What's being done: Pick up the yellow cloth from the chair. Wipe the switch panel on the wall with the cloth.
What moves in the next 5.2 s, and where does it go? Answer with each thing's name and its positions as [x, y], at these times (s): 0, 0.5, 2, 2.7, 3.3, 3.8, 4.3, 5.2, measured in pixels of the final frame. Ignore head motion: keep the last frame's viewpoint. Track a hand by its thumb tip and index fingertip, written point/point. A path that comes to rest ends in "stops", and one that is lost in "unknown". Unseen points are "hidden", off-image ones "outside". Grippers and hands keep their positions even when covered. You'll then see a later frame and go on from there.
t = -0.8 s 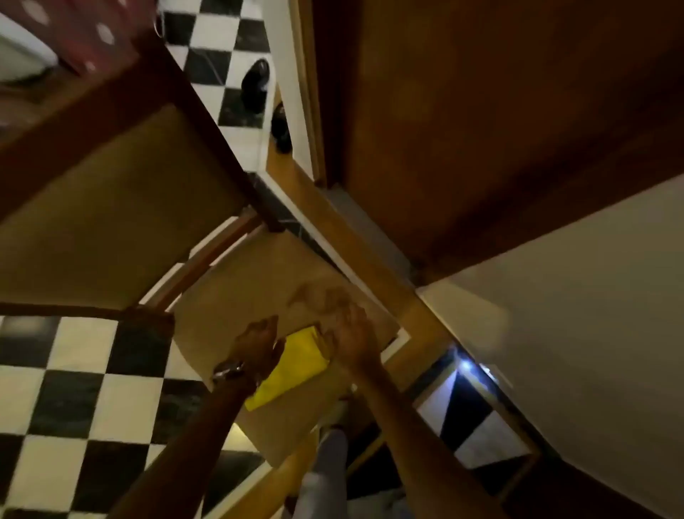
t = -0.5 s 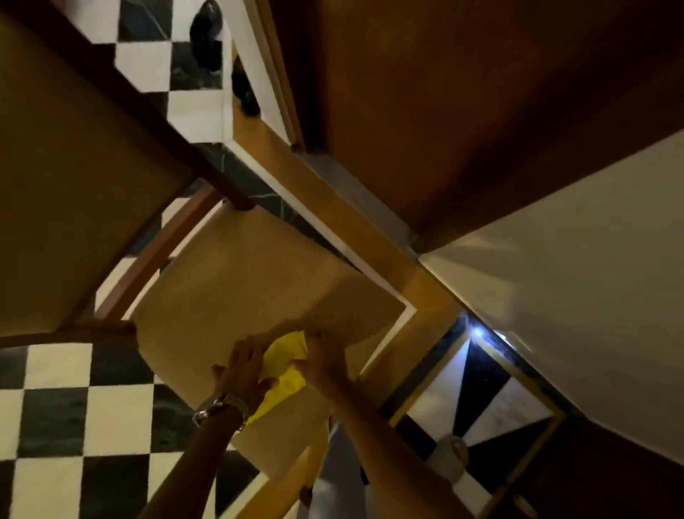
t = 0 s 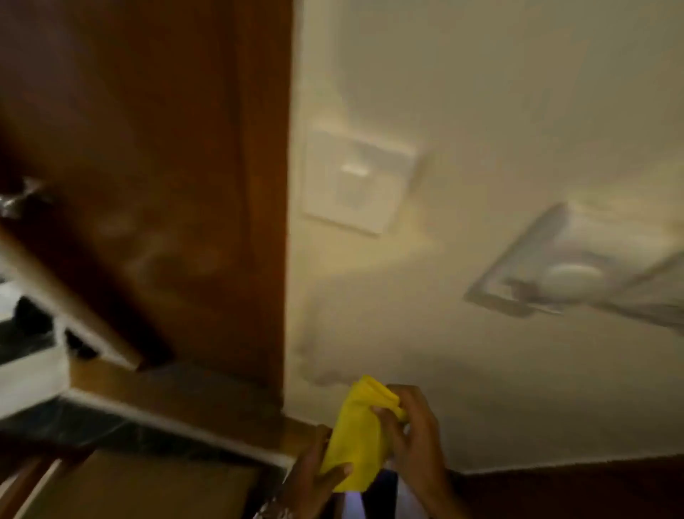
yellow cloth: [360, 433] outside [669, 343] [667, 348] outside outside outside outside
left hand: [352, 464]/[324, 417] outside unknown
right hand: [379, 408]/[380, 395] [683, 383]/outside [618, 322]/[663, 304] [629, 322]/[642, 300] [604, 310]/[663, 289] [606, 295]/[681, 277] [614, 317]/[655, 302] [657, 288]/outside

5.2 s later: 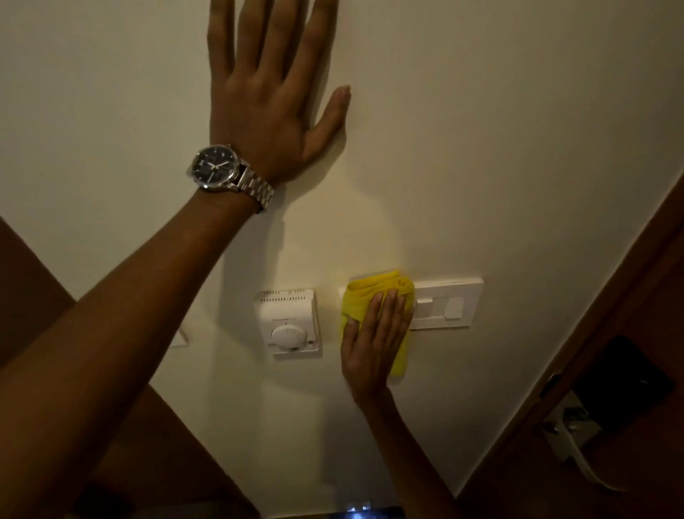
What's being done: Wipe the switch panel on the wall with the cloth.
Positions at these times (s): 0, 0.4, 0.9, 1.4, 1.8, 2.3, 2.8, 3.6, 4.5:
yellow cloth: [378, 312] [379, 311] [376, 324] [380, 322] [375, 316] [376, 315] [376, 330] [371, 345] [362, 336]
left hand: [335, 69]/outside [337, 70]/outside [337, 66]/outside [340, 66]/outside [341, 75]/outside [336, 78]/outside [335, 79]/outside [337, 89]/outside [316, 104]/[292, 34]
right hand: [356, 313]/[384, 290] [352, 311]/[384, 289] [353, 326]/[381, 304] [357, 316]/[393, 297] [351, 312]/[385, 291] [352, 315]/[386, 293] [351, 330]/[382, 308] [351, 340]/[374, 319] [356, 343]/[371, 305]

